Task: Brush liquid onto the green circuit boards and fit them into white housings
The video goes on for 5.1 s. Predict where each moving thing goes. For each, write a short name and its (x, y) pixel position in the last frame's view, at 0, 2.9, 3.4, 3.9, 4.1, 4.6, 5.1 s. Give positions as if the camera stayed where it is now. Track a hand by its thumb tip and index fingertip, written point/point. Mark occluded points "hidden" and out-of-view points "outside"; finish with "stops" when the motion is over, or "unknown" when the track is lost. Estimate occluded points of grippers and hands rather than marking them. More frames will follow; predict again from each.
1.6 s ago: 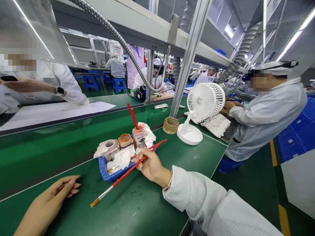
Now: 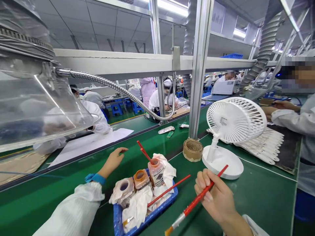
red-handled paintbrush: (198, 199) hidden hidden (213, 180) (203, 183) (194, 194) hidden
white housing with wired green circuit board: (166, 130) (166, 130) (166, 130) (133, 141) (116, 141) hidden hidden
left hand: (123, 155)/(127, 150) (127, 146)/(129, 143) (130, 142)/(129, 138) (136, 145)/(135, 145) (118, 147)/(119, 145) (66, 207)/(78, 202) outside

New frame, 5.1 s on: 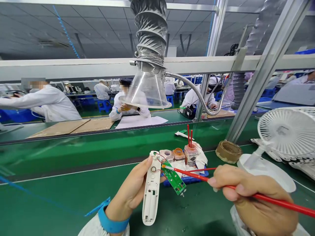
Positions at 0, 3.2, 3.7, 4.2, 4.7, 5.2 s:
red-handled paintbrush: (236, 188) hidden hidden hidden (218, 166) (224, 167)
white housing with wired green circuit board: (152, 187) (141, 149) (163, 135) (163, 135) (163, 135) hidden
white housing with wired green circuit board: (183, 135) (183, 135) (151, 142) (134, 146) (145, 182) (143, 184)
left hand: (154, 158)/(160, 159) (144, 136)/(146, 137) (150, 128)/(151, 129) (136, 138)/(138, 136) (153, 161)/(156, 161) (150, 163)/(153, 163)

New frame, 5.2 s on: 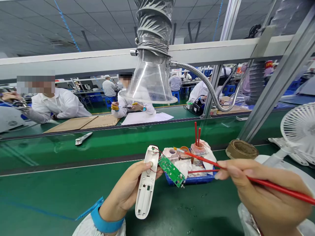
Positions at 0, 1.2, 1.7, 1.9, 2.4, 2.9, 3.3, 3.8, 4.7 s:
red-handled paintbrush: (241, 176) (189, 155) (159, 138) (159, 134) (183, 142) (185, 145) (212, 141) (192, 163) (188, 178)
white housing with wired green circuit board: (147, 182) (130, 168) (111, 164) (102, 163) (113, 171) (115, 170) (106, 169) (112, 166) (162, 138)
left hand: (153, 162)/(157, 162) (135, 152)/(140, 148) (122, 148)/(127, 144) (118, 146)/(120, 143) (131, 152)/(136, 149) (134, 152)/(139, 149) (129, 151)/(134, 148) (133, 150)/(135, 146) (159, 129)/(161, 130)
right hand: (225, 172)/(239, 173) (181, 153)/(179, 156) (160, 144)/(159, 142) (161, 141)/(160, 139) (185, 137)/(194, 136) (184, 141)/(193, 141) (203, 134)/(217, 135) (194, 158)/(198, 161) (197, 164)/(199, 170)

